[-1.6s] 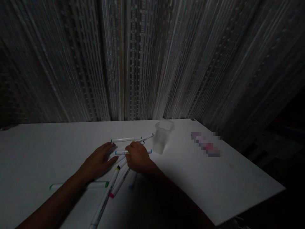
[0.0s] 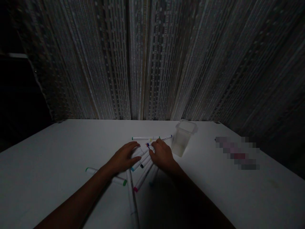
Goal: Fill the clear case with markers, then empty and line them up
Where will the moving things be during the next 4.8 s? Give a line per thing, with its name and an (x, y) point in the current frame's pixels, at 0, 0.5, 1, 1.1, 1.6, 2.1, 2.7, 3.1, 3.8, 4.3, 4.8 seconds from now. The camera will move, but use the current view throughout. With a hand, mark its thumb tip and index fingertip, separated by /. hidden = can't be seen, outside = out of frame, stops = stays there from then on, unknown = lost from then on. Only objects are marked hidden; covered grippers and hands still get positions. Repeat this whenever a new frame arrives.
clear plastic case: (183, 138) (183, 138) (181, 137) (182, 133) (185, 131) stops
marker with bright green caps: (106, 176) (106, 178) (109, 174) (113, 171) (124, 164) (119, 165) hidden hidden hidden hidden (112, 166)
marker with dark green caps: (145, 139) (145, 139) (145, 139) (145, 139) (145, 139) (145, 139) (145, 139) (145, 139) (145, 139) (145, 130) (136, 133)
marker with light blue caps: (142, 158) (145, 163) (145, 163) (145, 163) (145, 163) (141, 162) (142, 156) (142, 156) (147, 148) (149, 146) (149, 146)
marker with pink caps: (143, 176) (143, 176) (143, 176) (143, 176) (143, 176) (145, 178) (147, 172) (151, 164) (157, 162) (161, 162) (166, 165)
marker with turquoise caps: (155, 173) (155, 173) (155, 173) (155, 173) (155, 173) (155, 173) (155, 173) (155, 173) (165, 157) (162, 176) (172, 183)
marker with black caps: (149, 158) (149, 158) (149, 158) (149, 158) (149, 158) (147, 158) (148, 154) (148, 154) (152, 150) (157, 153) (161, 156)
marker with pale yellow caps: (132, 197) (132, 197) (132, 197) (132, 197) (132, 197) (132, 197) (132, 197) (134, 189) (144, 172) stops
marker with orange caps: hidden hidden hidden hidden hidden (133, 158) (133, 160) (132, 161) (131, 162) (128, 164) (128, 164)
marker with dark red caps: hidden hidden (130, 151) (130, 151) (135, 148) (135, 146) (136, 145) (134, 145) (131, 146) stops
left hand: (139, 157)/(140, 145) (137, 153)/(140, 143) (125, 175)/(126, 160) (126, 172)/(129, 158) (128, 150)/(131, 144) (136, 148)/(137, 141) (137, 154)/(139, 146) (136, 157)/(139, 147) (138, 156)/(139, 145) (135, 139)/(137, 134) (127, 137)/(125, 139)
right hand: (150, 150)/(151, 147) (152, 151)/(152, 148) (178, 148)/(186, 138) (175, 142)/(185, 138) (179, 142)/(187, 139) (150, 149)/(154, 145) (155, 150)/(156, 144) (129, 200)/(132, 193) (147, 155)/(149, 147) (156, 149)/(156, 147) (158, 151)/(156, 149)

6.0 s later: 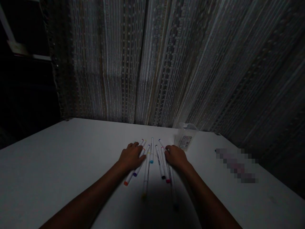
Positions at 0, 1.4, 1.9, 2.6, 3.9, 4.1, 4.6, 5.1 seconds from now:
marker with bright green caps: hidden hidden hidden (121, 180) (131, 178) stops
marker with pink caps: (165, 165) (166, 163) (165, 160) (164, 156) stops
marker with turquoise caps: (173, 187) (173, 173) hidden hidden hidden hidden hidden hidden
marker with black caps: (160, 162) (160, 162) (160, 155) (161, 153) (161, 153) (161, 153) hidden hidden
marker with pale yellow caps: (146, 175) (146, 175) (153, 175) (157, 176) stops
marker with purple caps: (142, 160) (141, 162) (143, 163) (148, 166) (151, 167) stops
marker with orange caps: (134, 167) (134, 168) (136, 168) (145, 172) (147, 175) stops
marker with yellow caps: (141, 151) (141, 152) (142, 153) (142, 155) (143, 159) (143, 159) (143, 165) (143, 165)
marker with dark red caps: (136, 151) (137, 152) (137, 151) (138, 154) (140, 158) (140, 157) (139, 165) (139, 165)
left hand: (144, 155)/(143, 150) (142, 156)/(142, 149) (139, 155)/(141, 149) (136, 153)/(140, 152) (139, 153)/(140, 146) (141, 155)/(142, 148) (144, 162)/(146, 152) (144, 162)/(147, 152)
right hand: (167, 150)/(166, 150) (161, 154)/(165, 148) (151, 160)/(151, 153) (144, 163)/(143, 153) (140, 171)/(140, 158) (139, 171)/(139, 158) (151, 157)/(150, 151) (160, 157)/(153, 154)

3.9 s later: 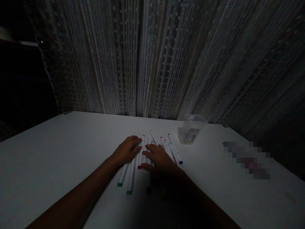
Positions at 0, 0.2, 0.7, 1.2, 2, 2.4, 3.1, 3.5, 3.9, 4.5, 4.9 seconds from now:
marker with light blue caps: (155, 141) (155, 141) (155, 141) (156, 144) (159, 150) stops
marker with pink caps: (169, 151) (169, 151) (169, 151) (169, 151) (169, 151) hidden hidden hidden hidden (173, 164) (171, 163)
marker with pale yellow caps: (161, 174) (161, 174) (161, 174) (161, 174) (158, 178) (155, 168) (155, 165) stops
marker with purple caps: (153, 162) (154, 163) (154, 163) (154, 163) (150, 168) stops
marker with orange caps: (149, 170) (149, 170) (149, 170) (149, 170) (146, 167) (146, 165) (146, 161) (146, 159) stops
marker with yellow caps: (145, 153) (145, 154) (145, 160) (145, 160) (142, 159) stops
marker with dark red caps: (142, 152) (141, 152) (140, 159) (140, 159) (138, 160) stops
left hand: (141, 146)/(142, 140) (142, 149)/(144, 142) (146, 157)/(149, 146) (146, 157)/(149, 146) (149, 165)/(150, 148) (149, 163)/(151, 149) (148, 159)/(150, 147) (146, 155)/(147, 145) stops
right hand: (142, 166)/(142, 153) (141, 167)/(141, 152) (154, 151)/(152, 144) (164, 151)/(156, 148) (155, 159)/(157, 157) (154, 151)/(157, 150) (162, 146)/(163, 144) (163, 146)/(161, 146) (162, 146)/(162, 148) (168, 144)/(171, 145) (171, 147)/(173, 146)

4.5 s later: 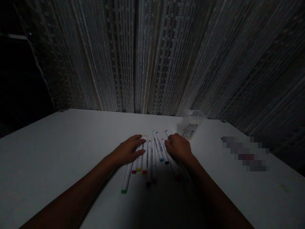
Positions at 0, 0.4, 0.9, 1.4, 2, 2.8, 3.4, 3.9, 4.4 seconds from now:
marker with dark blue caps: (171, 142) (171, 142) (170, 144) (170, 145) (171, 147) (171, 149) (172, 147) stops
marker with pink caps: (171, 159) (169, 159) (165, 160) (166, 160) (166, 160) (166, 160) (166, 160) (166, 158) (166, 155)
right hand: (167, 139)/(170, 140) (170, 142)/(171, 142) (167, 143)/(168, 141) (169, 145)/(169, 141) (169, 143)/(170, 141) (168, 143)/(170, 142) (161, 144)/(165, 142) (152, 151)/(151, 142) (146, 159)/(144, 147)

